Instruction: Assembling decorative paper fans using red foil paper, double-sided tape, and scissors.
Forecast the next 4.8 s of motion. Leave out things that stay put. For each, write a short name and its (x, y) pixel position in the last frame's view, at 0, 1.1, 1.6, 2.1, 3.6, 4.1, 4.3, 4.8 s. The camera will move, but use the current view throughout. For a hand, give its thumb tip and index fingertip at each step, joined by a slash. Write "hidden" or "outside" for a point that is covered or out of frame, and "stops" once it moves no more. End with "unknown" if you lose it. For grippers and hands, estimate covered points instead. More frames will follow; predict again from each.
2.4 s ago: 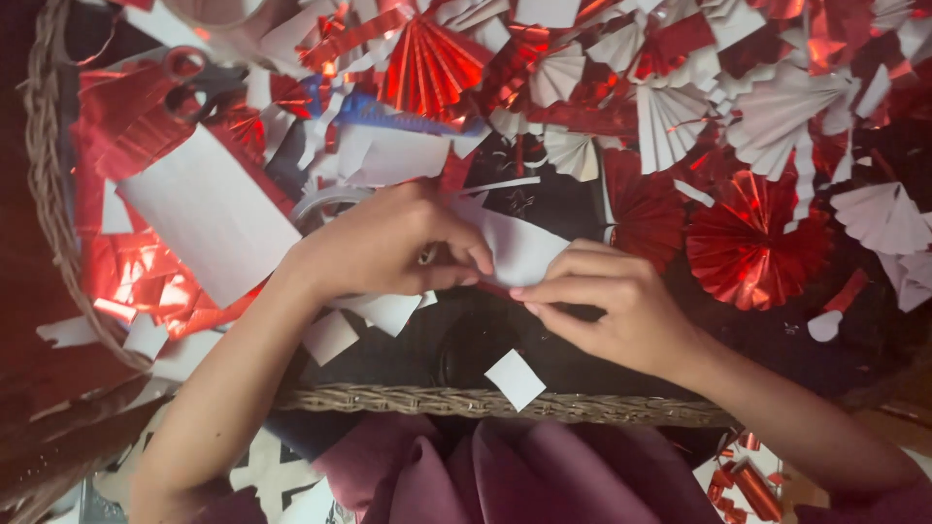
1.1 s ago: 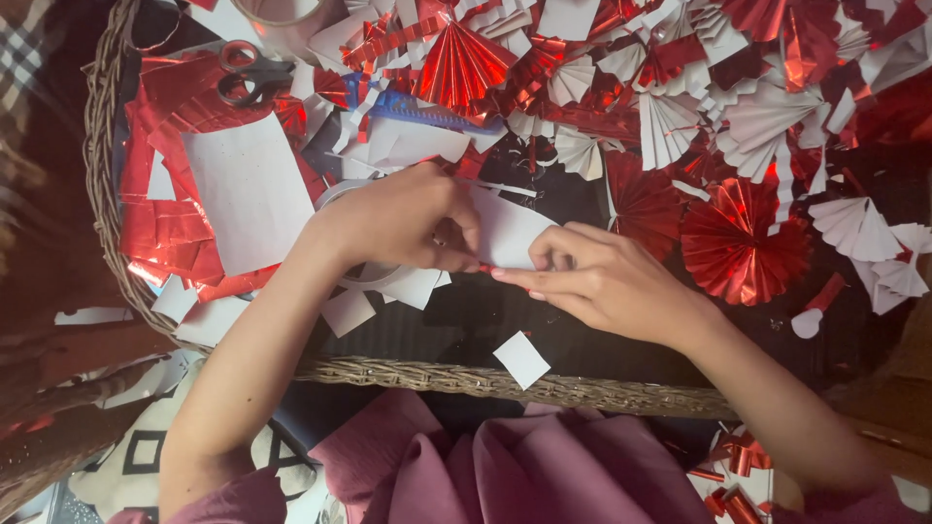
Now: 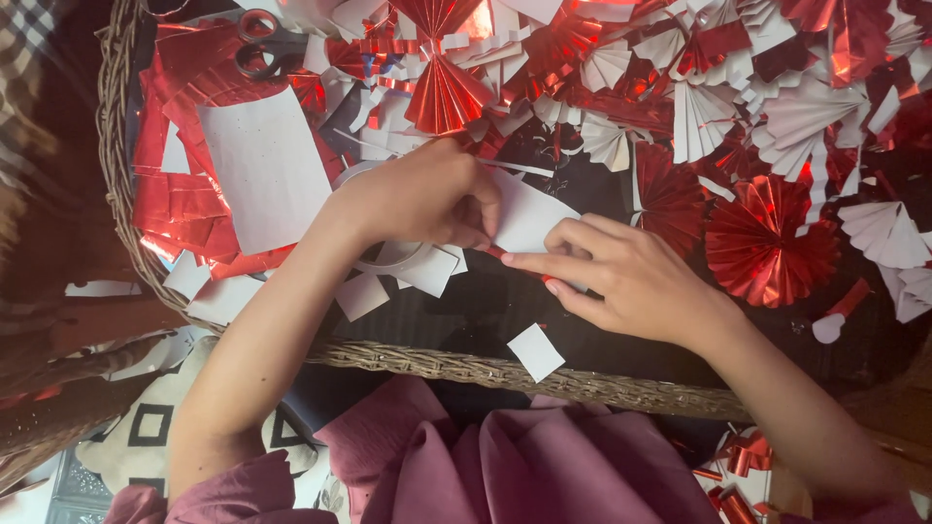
red foil paper piece with white backing: (524, 221) (527, 225) (532, 229) (543, 241) (565, 206) (548, 240) stops
left hand: (483, 249)/(492, 238) (486, 248)/(495, 242) (484, 249)/(495, 243) (481, 248)/(516, 214) (553, 223)/(559, 210) (537, 203)/(535, 202) (528, 192)/(522, 196) (524, 203)/(512, 217)
right hand: (549, 283)/(520, 266) (575, 258)/(533, 274) (582, 261)/(567, 294) (610, 279)/(591, 305) (585, 227)/(583, 219) (579, 214)/(569, 209) (583, 205)/(572, 208) (590, 227)/(574, 221)

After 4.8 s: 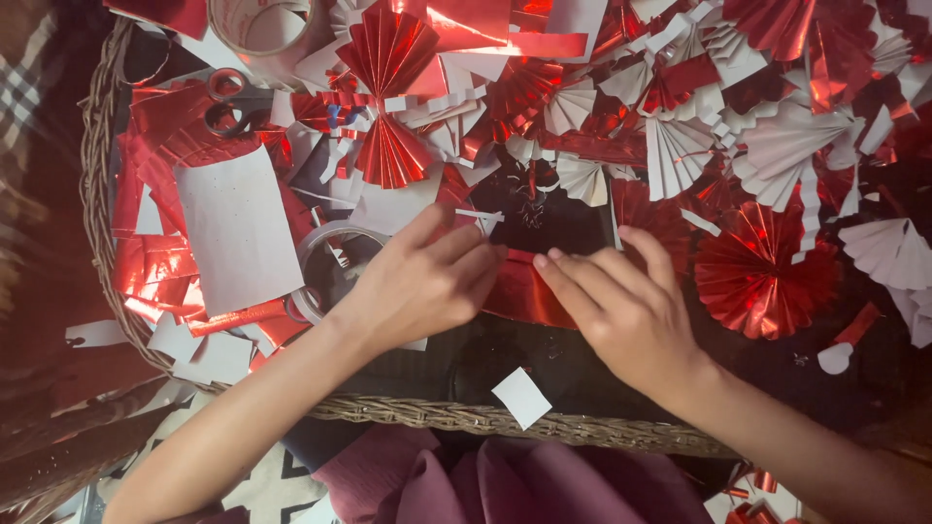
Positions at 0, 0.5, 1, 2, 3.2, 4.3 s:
red foil paper piece with white backing: (520, 287) (518, 283) (521, 286) (539, 292) (537, 264) (528, 231)
left hand: (490, 254)/(480, 267) (483, 254)/(483, 263) (501, 237)/(489, 239) (537, 261)/(542, 264) (497, 229)/(484, 232) (496, 256)/(496, 250)
right hand: (562, 274)/(545, 267) (561, 273)/(543, 266) (548, 266)/(543, 241) (562, 260)/(558, 265) (585, 241)/(580, 249) (562, 254)/(542, 260)

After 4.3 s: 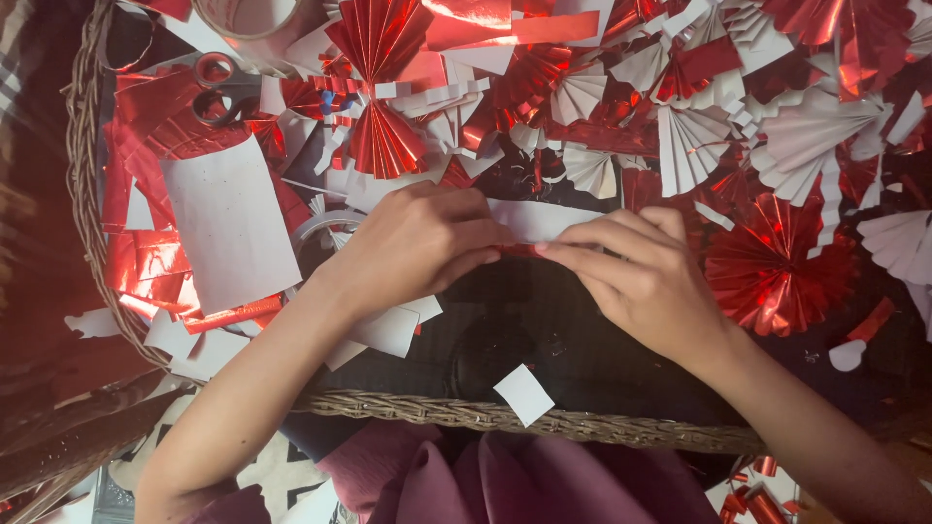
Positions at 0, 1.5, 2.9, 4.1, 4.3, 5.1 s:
left hand: (498, 252)/(497, 246) (482, 244)/(490, 251) (477, 258)/(461, 258) (449, 254)/(510, 263) (447, 255)/(505, 264) (506, 273)/(499, 257)
right hand: (566, 252)/(545, 257) (561, 273)/(529, 264) (576, 273)/(499, 267) (608, 276)/(569, 272) (607, 274)/(581, 277) (553, 270)/(556, 270)

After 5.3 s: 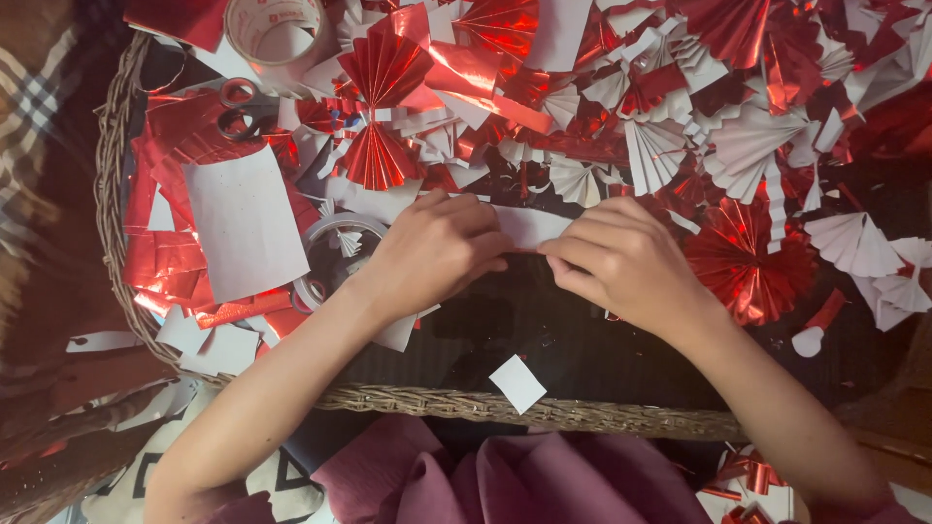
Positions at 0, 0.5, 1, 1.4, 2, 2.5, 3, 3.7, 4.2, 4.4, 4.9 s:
red foil paper piece with white backing: (527, 230) (525, 275) (529, 266) (525, 263) (528, 266) (529, 272) (541, 271) (558, 258) (535, 267) (529, 262) (528, 253)
left hand: (507, 262)/(498, 248) (499, 249)/(507, 248) (499, 248)/(492, 253) (490, 260)/(498, 248) (485, 250)/(511, 237) (496, 253)/(490, 262) (506, 251)/(505, 252) (535, 249)/(524, 250) (500, 262)/(479, 287) (485, 271)/(485, 275) (491, 259)/(503, 251)
right hand: (551, 256)/(550, 254) (560, 258)/(548, 256) (569, 246)/(560, 250) (567, 257)/(554, 253) (576, 265)/(546, 258) (561, 271)/(556, 257) (567, 262)/(570, 266) (586, 257)/(592, 260) (566, 275)/(583, 288) (572, 278)/(571, 280) (566, 263)/(559, 262)

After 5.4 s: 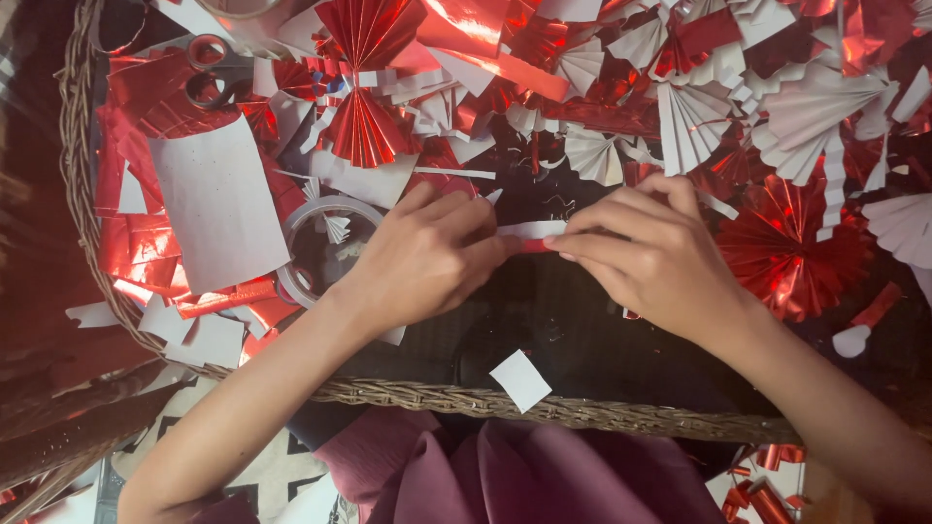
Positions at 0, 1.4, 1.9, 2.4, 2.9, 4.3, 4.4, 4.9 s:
red foil paper piece with white backing: (529, 237) (527, 237) (535, 235) (587, 245) (589, 254) (573, 242) (571, 237) (546, 255)
left hand: (504, 244)/(506, 242) (493, 248)/(509, 248) (528, 262)/(498, 238) (577, 254)/(584, 245) (578, 254)/(590, 248) (543, 240)/(532, 236) (531, 234)/(522, 227) (496, 242)/(494, 244)
right hand: (563, 247)/(555, 244) (572, 240)/(549, 250) (566, 245)/(565, 247) (605, 252)/(598, 242) (603, 255)/(602, 245) (615, 248)/(614, 242) (623, 247)/(628, 235) (590, 254)/(587, 251)

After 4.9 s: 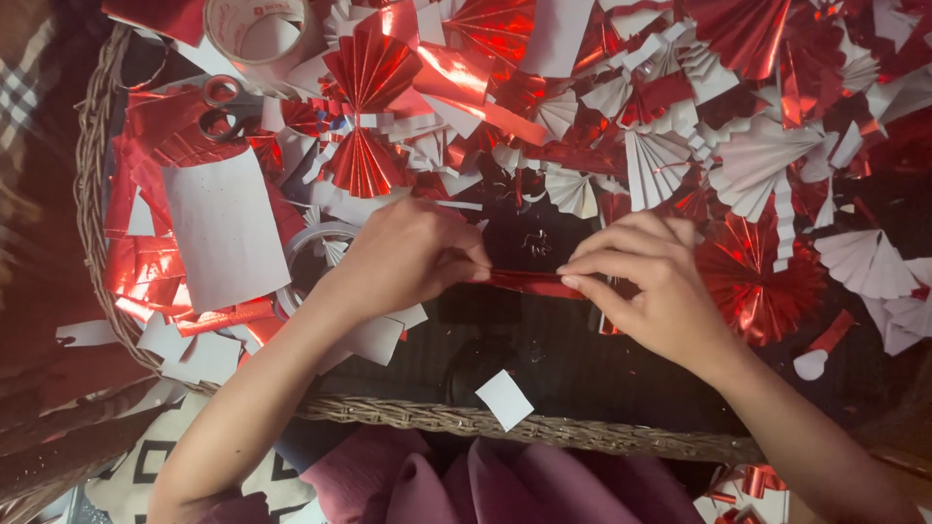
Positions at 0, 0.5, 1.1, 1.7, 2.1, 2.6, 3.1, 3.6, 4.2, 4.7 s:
red foil paper piece with white backing: (527, 282) (530, 275) (523, 273) (520, 279) (534, 283) (548, 295) (539, 312) (540, 290) (551, 274) (540, 268)
left hand: (482, 269)/(480, 271) (457, 261)/(494, 258) (481, 261)/(478, 267) (480, 277)/(479, 273) (507, 269)/(473, 264) (503, 282)/(501, 299) (507, 306)/(504, 310) (523, 290)/(517, 283) (540, 276)/(544, 266) (523, 267)/(529, 259)
right hand: (568, 281)/(565, 279) (568, 266)/(558, 271) (581, 276)/(558, 274) (590, 296)/(554, 283) (561, 289)/(589, 298) (569, 295)/(575, 302) (570, 315)/(569, 322) (565, 285)/(563, 285) (573, 281)/(564, 268) (577, 277)/(571, 277)

